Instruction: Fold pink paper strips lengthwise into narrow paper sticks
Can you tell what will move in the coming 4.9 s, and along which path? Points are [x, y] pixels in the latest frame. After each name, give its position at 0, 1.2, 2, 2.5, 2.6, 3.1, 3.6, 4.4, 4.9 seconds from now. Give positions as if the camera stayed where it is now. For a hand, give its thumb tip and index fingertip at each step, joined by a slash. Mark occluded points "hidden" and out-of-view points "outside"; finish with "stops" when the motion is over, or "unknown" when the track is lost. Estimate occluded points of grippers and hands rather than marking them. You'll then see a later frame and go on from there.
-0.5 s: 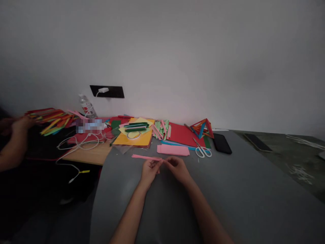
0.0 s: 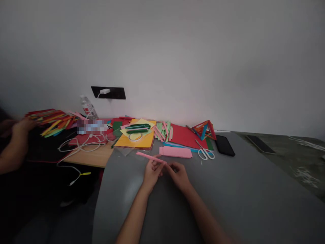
narrow folded pink paper strip: [151, 158] [163, 158] [160, 128] hidden hidden hidden hidden hidden hidden
pink paper strip: [177, 152] [177, 152] [176, 151] [177, 150] [176, 150] [176, 148] [175, 134] [182, 133] [182, 135]
left hand: [165, 163]/[161, 156] [169, 157]/[168, 158] [164, 130]/[165, 131] [170, 124]/[171, 124] stops
right hand: [166, 165]/[165, 171] [173, 155]/[170, 151] [174, 152]/[169, 153] [168, 154]/[168, 148] [166, 153]/[166, 143] [167, 149]/[168, 144] [174, 128]/[171, 129] [178, 134]/[176, 133] [181, 133]/[181, 134]

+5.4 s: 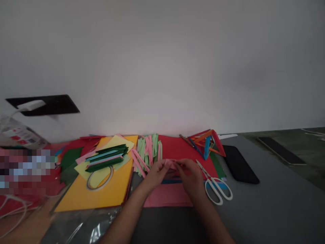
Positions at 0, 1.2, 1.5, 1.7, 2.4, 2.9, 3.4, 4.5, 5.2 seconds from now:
pink paper strip: [178, 166] [186, 162] [187, 163] [186, 164] [179, 161] [177, 162] [176, 160] [170, 171] [167, 178]
left hand: [172, 163]/[179, 165] [170, 161]/[177, 161] [171, 161]/[179, 162] [175, 165]/[179, 164] [172, 164]/[173, 164] [171, 165]/[169, 162] [171, 164]/[171, 162] [171, 166]/[176, 162] [170, 163]/[170, 165]
right hand: [177, 164]/[176, 164] [181, 161]/[181, 162] [181, 161]/[182, 165] [179, 162]/[182, 168] [179, 162]/[180, 168] [178, 162]/[178, 165] [184, 159]/[184, 166] [180, 161]/[180, 171] [176, 163]/[174, 167]

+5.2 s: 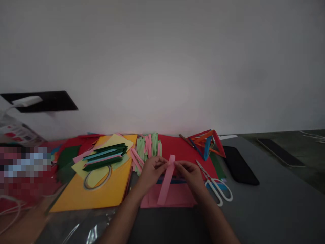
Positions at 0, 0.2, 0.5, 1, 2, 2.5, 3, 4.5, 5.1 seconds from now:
pink paper strip: [167, 179] [169, 179] [170, 180] [171, 184] [176, 190] [176, 189] [174, 183] [172, 168] [171, 164]

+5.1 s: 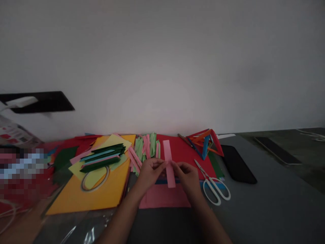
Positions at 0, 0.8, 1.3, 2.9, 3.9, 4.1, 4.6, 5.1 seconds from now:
pink paper strip: [169, 164] [167, 155] [166, 151] [176, 160] [181, 162] [181, 161] [182, 162] [182, 159]
left hand: [168, 163]/[170, 163] [168, 164]/[167, 165] [162, 157]/[163, 154] [163, 159]/[166, 161] [169, 162]/[174, 165] stops

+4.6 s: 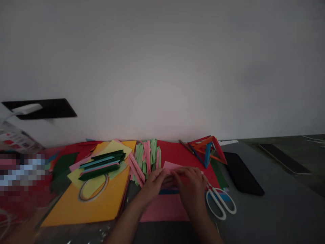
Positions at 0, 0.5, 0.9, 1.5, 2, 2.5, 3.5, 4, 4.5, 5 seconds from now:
pink paper strip: [183, 171] [184, 168] [185, 169] [180, 164] [181, 165] [178, 167] [177, 168] [173, 167] [173, 166] [170, 168]
right hand: [174, 172]/[177, 174] [174, 171]/[173, 176] [177, 170]/[176, 176] [183, 168]/[184, 166] [183, 168]/[183, 168] [181, 170]/[182, 171] [180, 170]/[182, 172] [180, 170]/[182, 168] [180, 171]/[182, 170] [180, 171]/[177, 171]

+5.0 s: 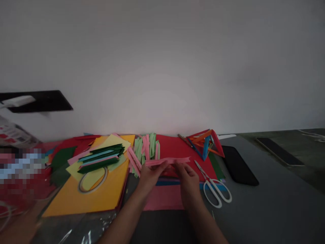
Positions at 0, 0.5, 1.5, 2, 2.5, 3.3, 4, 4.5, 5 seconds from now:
pink paper strip: [168, 161] [167, 159] [170, 157] [170, 157] [166, 152] [179, 160] [180, 166] [179, 168] [178, 169]
left hand: [168, 162]/[169, 162] [166, 161]/[167, 162] [161, 156]/[163, 163] [143, 151]/[148, 146] [164, 160]/[166, 162] [164, 160]/[167, 159] [164, 160]/[169, 162] [166, 162]/[169, 165] [167, 162]/[172, 164]
right hand: [178, 163]/[176, 164] [179, 163]/[178, 162] [182, 162]/[180, 161] [186, 161]/[184, 164] [167, 169]/[168, 173] [171, 171]/[166, 168] [170, 169]/[167, 166] [171, 166]/[171, 166] [171, 166]/[172, 168]

